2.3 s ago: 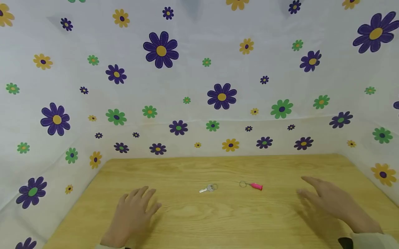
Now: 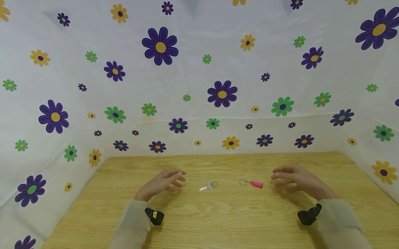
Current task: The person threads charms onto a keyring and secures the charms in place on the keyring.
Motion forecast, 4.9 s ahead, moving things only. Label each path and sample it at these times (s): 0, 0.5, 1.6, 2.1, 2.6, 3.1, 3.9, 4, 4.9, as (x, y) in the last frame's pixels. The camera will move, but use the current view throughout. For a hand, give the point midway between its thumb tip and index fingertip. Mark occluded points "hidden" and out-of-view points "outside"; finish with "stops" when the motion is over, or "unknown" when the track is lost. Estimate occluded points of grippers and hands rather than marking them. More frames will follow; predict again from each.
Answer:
left hand: (185, 172) (189, 170) (197, 168) (202, 171) (205, 174) (207, 180) (208, 183) (208, 183) (210, 178)
right hand: (273, 172) (269, 171) (261, 168) (257, 170) (254, 173) (253, 177) stops

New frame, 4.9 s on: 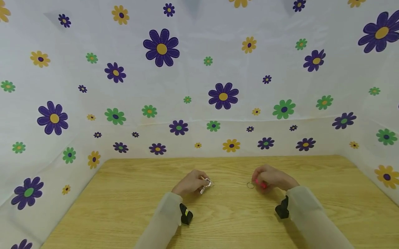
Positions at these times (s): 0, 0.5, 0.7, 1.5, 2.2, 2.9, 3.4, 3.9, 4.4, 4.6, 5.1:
silver key with small ring: (206, 184) (207, 184) (206, 185) (208, 187) (210, 187) (213, 187) (217, 186) (220, 187) (223, 188) stops
pink charm with keyring: (260, 183) (262, 182) (261, 184) (262, 183) (258, 185) (255, 185) (251, 186) (247, 186) (243, 187) stops
left hand: (211, 181) (212, 180) (211, 180) (212, 182) (214, 181) (218, 182) (221, 181) (224, 182) (228, 182) stops
right hand: (256, 181) (254, 180) (254, 181) (254, 179) (249, 183) (246, 182) (243, 182) (238, 183) (234, 185) stops

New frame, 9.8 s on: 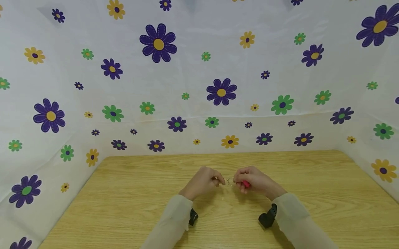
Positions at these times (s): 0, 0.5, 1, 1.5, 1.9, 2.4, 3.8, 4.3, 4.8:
right hand: (234, 180) (234, 181) (229, 176) (231, 177) (232, 180) (231, 175) (233, 171) (237, 178) (243, 181)

